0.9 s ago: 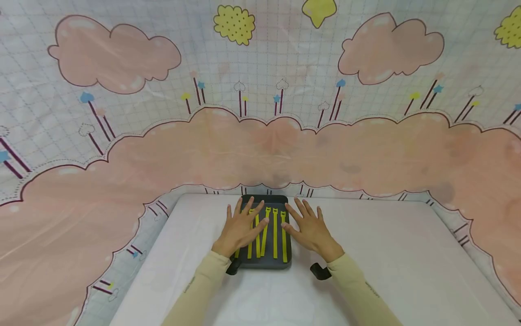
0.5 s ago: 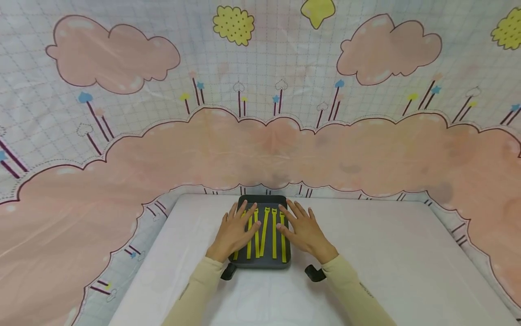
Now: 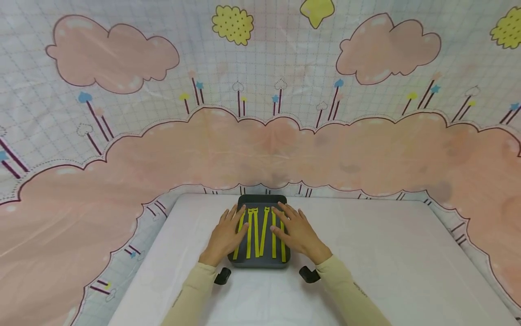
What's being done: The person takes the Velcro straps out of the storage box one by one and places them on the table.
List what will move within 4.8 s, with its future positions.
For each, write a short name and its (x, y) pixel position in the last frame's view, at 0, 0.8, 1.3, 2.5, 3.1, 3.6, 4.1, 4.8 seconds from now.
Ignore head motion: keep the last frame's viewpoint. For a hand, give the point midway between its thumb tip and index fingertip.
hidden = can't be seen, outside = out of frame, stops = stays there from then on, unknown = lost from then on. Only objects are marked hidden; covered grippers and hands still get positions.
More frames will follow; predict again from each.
left hand: (241, 215) (228, 222) (226, 228) (227, 233) stops
right hand: (266, 217) (256, 226) (247, 228) (236, 228) (233, 231) stops

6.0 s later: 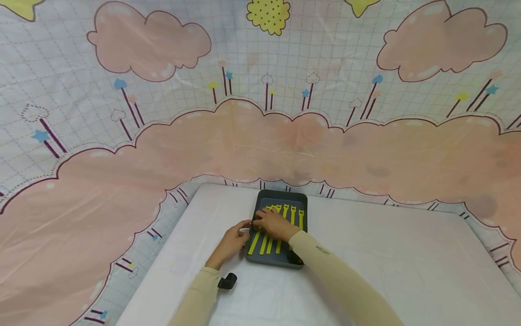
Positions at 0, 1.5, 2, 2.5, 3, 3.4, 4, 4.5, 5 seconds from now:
yellow Velcro strap: (259, 232) (262, 224) (268, 214) (276, 213) (285, 218) (291, 218) (306, 221) (318, 223) (324, 229)
right hand: (251, 228) (256, 223) (260, 214) (268, 211) (275, 210) (282, 208) (296, 211) (308, 215) (315, 220)

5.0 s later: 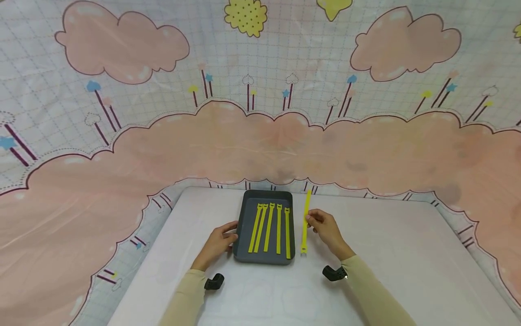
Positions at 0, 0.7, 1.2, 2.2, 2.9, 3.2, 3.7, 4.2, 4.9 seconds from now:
right hand: (300, 216) (299, 216) (299, 218) (298, 210) (291, 209) (284, 209) (270, 212) (257, 218) (249, 224)

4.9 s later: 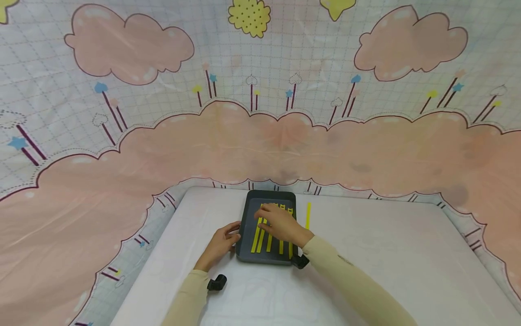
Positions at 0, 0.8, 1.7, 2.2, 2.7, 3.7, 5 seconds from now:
yellow Velcro strap: (257, 229) (257, 229) (258, 229) (255, 229) (252, 231) (251, 231) (257, 216)
right hand: (252, 224) (250, 223) (248, 224) (248, 224) (243, 226) (241, 227) (252, 216)

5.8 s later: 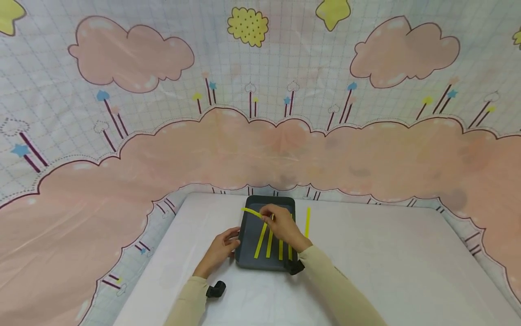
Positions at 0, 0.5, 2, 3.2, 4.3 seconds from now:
yellow Velcro strap: (264, 217) (267, 220) (297, 223) (316, 227) (314, 227)
right hand: (255, 216) (261, 216) (296, 222) (314, 228) (313, 228)

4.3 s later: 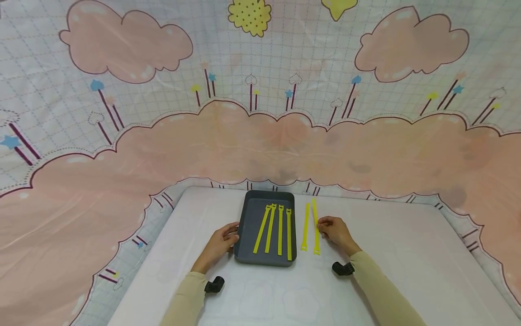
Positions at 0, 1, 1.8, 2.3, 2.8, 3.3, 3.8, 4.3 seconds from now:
right hand: (312, 224) (315, 223) (312, 224) (304, 224) (293, 224) (278, 227) (266, 227) (257, 229)

